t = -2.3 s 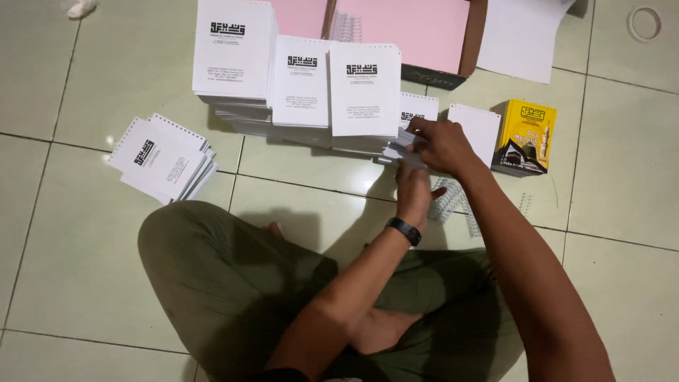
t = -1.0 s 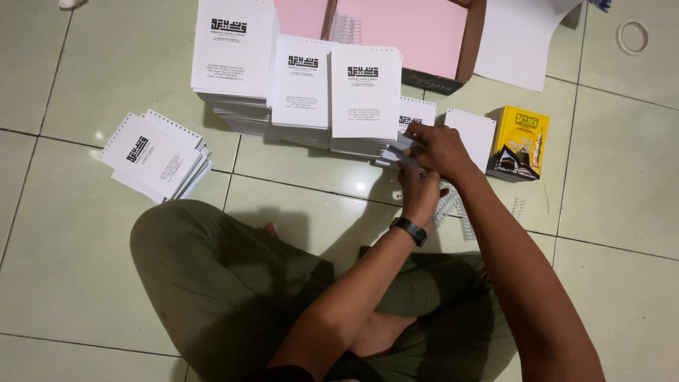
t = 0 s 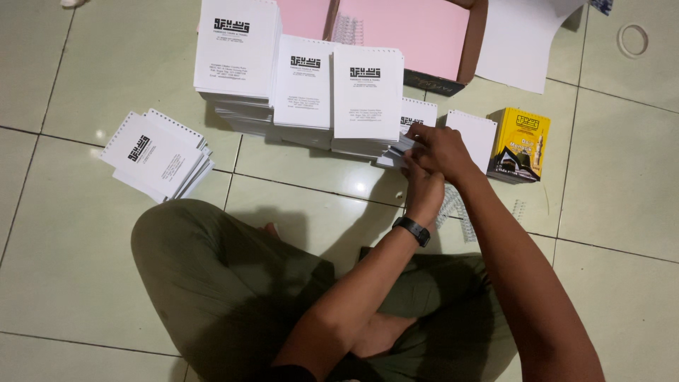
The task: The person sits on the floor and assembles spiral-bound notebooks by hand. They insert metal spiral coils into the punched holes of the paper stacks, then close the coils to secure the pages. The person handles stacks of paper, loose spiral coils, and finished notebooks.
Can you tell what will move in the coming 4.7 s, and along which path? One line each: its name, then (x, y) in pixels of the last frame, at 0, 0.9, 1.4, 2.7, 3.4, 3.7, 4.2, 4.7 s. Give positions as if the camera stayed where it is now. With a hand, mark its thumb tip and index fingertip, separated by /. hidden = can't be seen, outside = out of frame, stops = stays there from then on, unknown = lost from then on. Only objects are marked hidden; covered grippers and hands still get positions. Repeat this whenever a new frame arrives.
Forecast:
left hand: (441, 172)/(402, 152) (425, 184)/(400, 151) (421, 173)/(397, 146) (414, 176)/(391, 152) (402, 156)/(396, 150) (404, 150)/(398, 148) (400, 151)/(403, 148) (396, 160)/(401, 161)

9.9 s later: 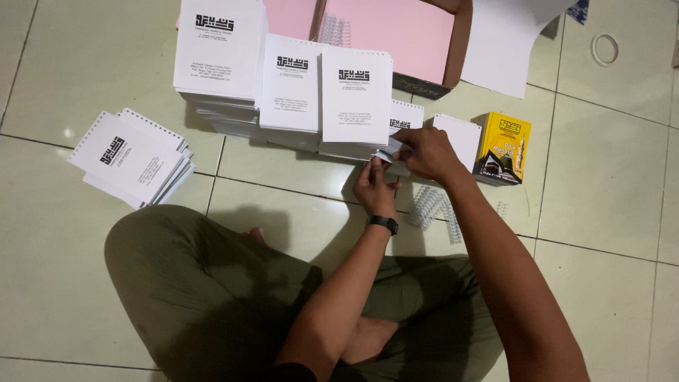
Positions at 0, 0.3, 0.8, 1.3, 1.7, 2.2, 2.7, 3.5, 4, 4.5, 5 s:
small stack of punched white pages: (400, 129) (401, 131) (420, 112) (456, 213) (473, 219) (474, 218) (477, 218) (477, 217) (471, 214) (475, 218) (479, 219)
thin set of printed text pages: hidden hidden hidden (399, 136) (399, 136) (399, 136) (399, 136) (404, 133) (404, 132) (405, 128) (415, 126)
left hand: (377, 158)/(378, 155) (379, 160)/(383, 161) (380, 164)/(378, 165) (387, 154)/(379, 162) (400, 176)/(393, 177) (399, 167)/(401, 142) (395, 159)/(409, 153) (397, 164)/(402, 161) (402, 166)/(401, 161) (394, 150)/(391, 145) (407, 139)/(404, 134)
right hand: (399, 153)/(392, 142) (400, 156)/(395, 142) (439, 130)/(445, 122) (479, 235)/(482, 245) (500, 239)/(503, 246) (501, 239)/(503, 241) (502, 238)/(505, 240) (500, 236)/(503, 235) (495, 234)/(498, 235) (499, 237)/(502, 239) (501, 236)/(504, 239)

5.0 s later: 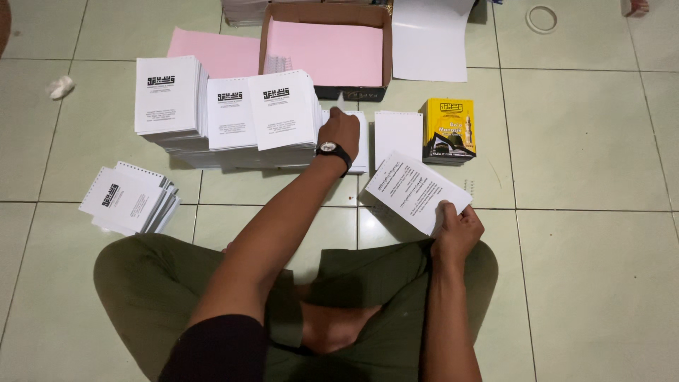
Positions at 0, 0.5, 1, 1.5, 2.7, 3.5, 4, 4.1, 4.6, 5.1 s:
small stack of punched white pages: (418, 193) (418, 193) (349, 225) (325, 235) (313, 191) (307, 197) (314, 195) (315, 196) (317, 197) (264, 204)
thin set of printed text pages: (349, 126) (339, 114) hidden hidden hidden hidden hidden hidden hidden hidden
left hand: (347, 139)/(345, 136) (364, 131)/(366, 133) (342, 257)/(351, 251) (325, 253)/(306, 229) (293, 202)/(285, 180) (301, 211)/(293, 181) (301, 204)/(295, 187) (302, 205)/(295, 188) (301, 205)/(295, 192) (249, 208)/(240, 203)
right hand: (443, 204)/(445, 207) (445, 207)/(448, 210) (363, 236)/(369, 245) (338, 258)/(347, 249) (316, 210)/(326, 193) (302, 222)/(314, 182) (329, 214)/(330, 189) (327, 213)/(333, 192) (329, 211)/(338, 192) (277, 219)/(284, 191)

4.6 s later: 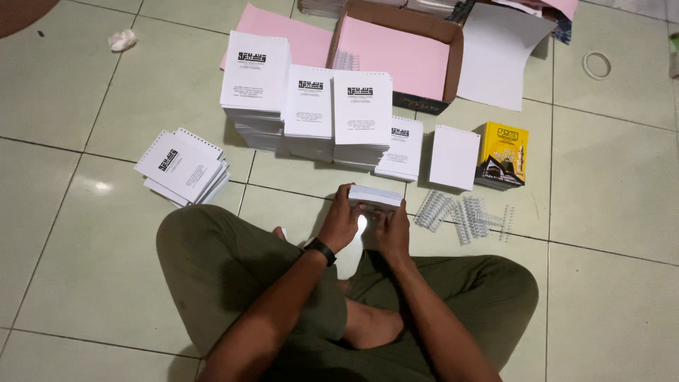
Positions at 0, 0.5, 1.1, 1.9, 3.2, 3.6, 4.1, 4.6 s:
small stack of punched white pages: (375, 198) (341, 199) (139, 160) (359, 215) (369, 207) stops
left hand: (361, 204)/(356, 189) (329, 200)/(317, 193) (137, 149)/(142, 149) (351, 255)/(355, 218) (370, 210)/(362, 207) (374, 210)/(367, 206) stops
right hand: (382, 214)/(394, 197) (349, 215)/(360, 189) (163, 155)/(181, 154) (366, 208)/(370, 200) (409, 203)/(385, 215) (406, 203)/(387, 214) stops

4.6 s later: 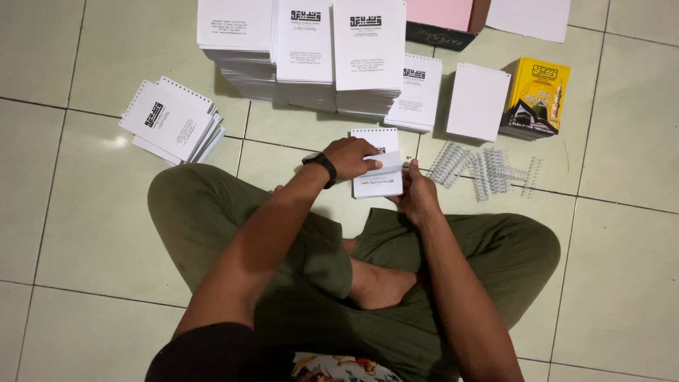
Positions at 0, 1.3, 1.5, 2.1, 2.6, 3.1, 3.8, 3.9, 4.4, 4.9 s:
left hand: (380, 165)/(379, 163) (380, 164)/(378, 164) (380, 164)/(378, 164) (381, 164)/(377, 163) (378, 164)/(376, 166) (379, 169)/(377, 167) (379, 187)/(373, 182) (378, 187)/(370, 183) stops
right hand: (415, 158)/(396, 171) (414, 159)/(395, 172) (415, 160)/(395, 171) (413, 160)/(395, 172) (395, 192)/(401, 178) (396, 184)/(404, 174) (400, 182)/(403, 176) (400, 181)/(403, 176) (399, 181)/(402, 176) (397, 187)/(403, 177)

